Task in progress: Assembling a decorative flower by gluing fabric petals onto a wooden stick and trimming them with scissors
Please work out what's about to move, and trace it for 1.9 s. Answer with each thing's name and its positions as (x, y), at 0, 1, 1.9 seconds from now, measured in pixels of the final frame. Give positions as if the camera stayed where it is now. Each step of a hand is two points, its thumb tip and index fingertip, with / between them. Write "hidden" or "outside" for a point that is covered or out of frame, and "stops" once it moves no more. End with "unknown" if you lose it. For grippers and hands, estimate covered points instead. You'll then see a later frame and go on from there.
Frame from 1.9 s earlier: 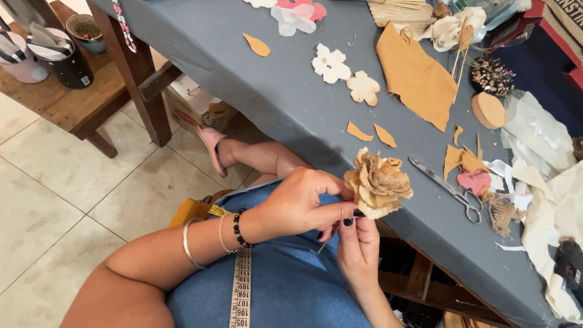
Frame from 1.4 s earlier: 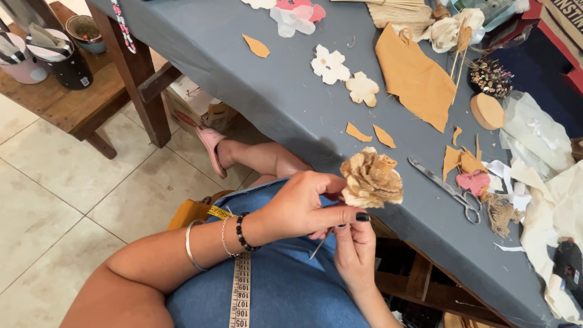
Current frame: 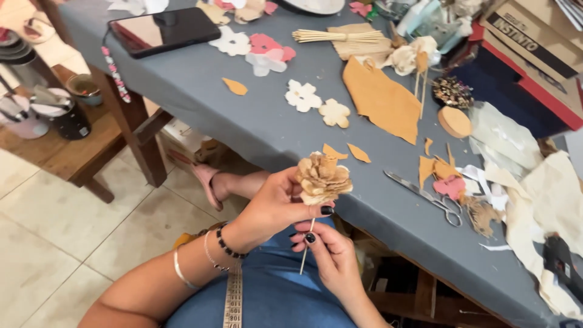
tan fabric flower on a wooden stick: (322, 184) (309, 189) (370, 161)
left hand: (327, 211)/(331, 182) (309, 206)/(319, 200) (349, 205)/(347, 213)
right hand: (312, 235)/(298, 227) (303, 238)/(287, 235) (345, 235)/(330, 228)

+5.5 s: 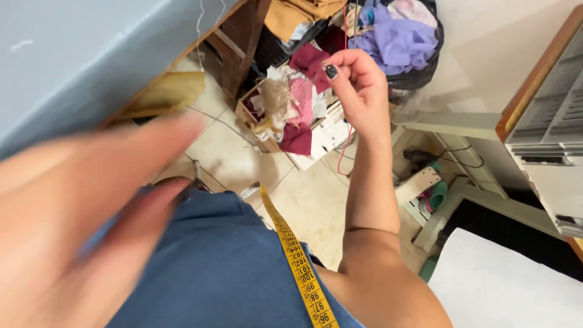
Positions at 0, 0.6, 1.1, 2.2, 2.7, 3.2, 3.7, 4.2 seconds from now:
jute twine: (321, 67) (320, 57) (252, 34) outside outside hidden hidden hidden
left hand: (162, 186)/(179, 51) (303, 16)/(307, 60) (338, 45)/(301, 94) outside (56, 235)/(62, 236) outside/(124, 303) unknown
right hand: (331, 68)/(327, 64) (340, 78)/(331, 93) (338, 93)/(335, 102) unknown

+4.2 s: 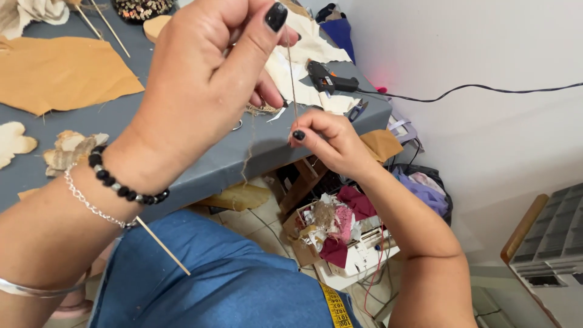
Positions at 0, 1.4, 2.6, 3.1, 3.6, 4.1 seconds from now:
jute twine: (292, 82) (286, 102) (305, 95) (263, 156) (278, 151) (282, 135)
left hand: (276, 14)/(283, 45) (264, 126)/(275, 135) (262, 120)/(278, 122) (261, 142)/(259, 165) (237, 164)/(249, 159) (267, 133)/(274, 131)
right hand: (300, 131)/(295, 140) (303, 76)/(300, 66) (389, 23)/(390, 7) (299, 156)/(296, 114) (303, 126)/(300, 124) (290, 134)/(289, 134)

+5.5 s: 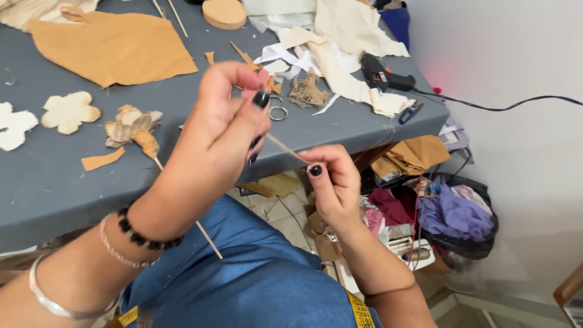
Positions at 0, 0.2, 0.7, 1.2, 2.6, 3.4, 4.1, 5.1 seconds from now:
jute twine: (284, 148) (273, 164) (298, 168) (297, 204) (227, 148) (217, 142) (228, 169) hidden
silver metal scissors: (271, 108) (271, 108) (271, 108) (271, 108) (304, 129) (248, 215) (241, 225) (400, 180)
left hand: (265, 106)/(264, 97) (239, 134)/(236, 130) (199, 176)/(186, 128) (298, 216)/(301, 193) (208, 145)/(217, 151) (210, 149)/(216, 151) (221, 176)/(218, 193) unknown
right hand: (313, 165)/(306, 155) (306, 168)/(302, 165) (321, 164)/(317, 163) (301, 207)/(300, 198) (305, 170)/(302, 159) (280, 260)/(265, 243) (289, 271)/(267, 255) (405, 237)/(347, 203)

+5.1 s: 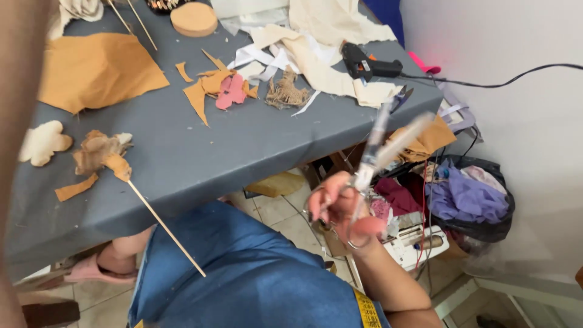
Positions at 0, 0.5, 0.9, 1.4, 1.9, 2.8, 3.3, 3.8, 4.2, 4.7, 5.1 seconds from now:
jute twine: hidden hidden (218, 93) (158, 53) outside outside (54, 138) (107, 267) (118, 296) (157, 273) (176, 260)
silver metal scissors: (364, 175) (312, 176) (265, 175) (246, 51) (265, 38) (226, 176) (221, 147) (250, 103) (255, 78) stops
right hand: (385, 232)/(326, 200) (292, 218)/(284, 211) (296, 221)/(251, 216) (193, 86)/(200, 76) (224, 73)/(220, 54) (282, 214)/(213, 244) (271, 173)/(220, 205) (247, 161)/(248, 155) (269, 85)/(264, 76) (162, 290)/(149, 279) (177, 248)/(182, 246)

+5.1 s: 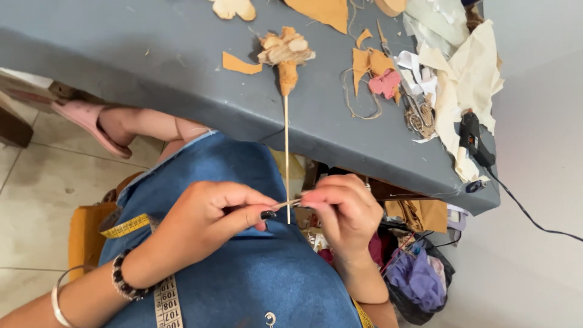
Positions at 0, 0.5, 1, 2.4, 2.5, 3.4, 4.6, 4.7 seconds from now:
tan fabric flower on a wooden stick: (286, 62) (286, 62) (329, 81) (312, 85) (311, 81) (302, 165) (316, 111) (319, 110)
jute twine: (288, 203) (242, 199) (244, 147) hidden hidden hidden hidden hidden
left hand: (267, 210)/(278, 209) (199, 214)/(211, 209) (212, 159)/(223, 156) (297, 108)/(287, 134) (296, 105)/(285, 130) (276, 170)/(289, 151) (299, 86)/(293, 86) (297, 73)/(295, 79)
right hand: (308, 198)/(306, 197) (300, 176)/(291, 160) (299, 177)/(294, 170) (289, 184)/(282, 172) (307, 175)/(314, 152) (320, 181)/(319, 179) (322, 96)/(319, 91) (324, 95)/(321, 90)

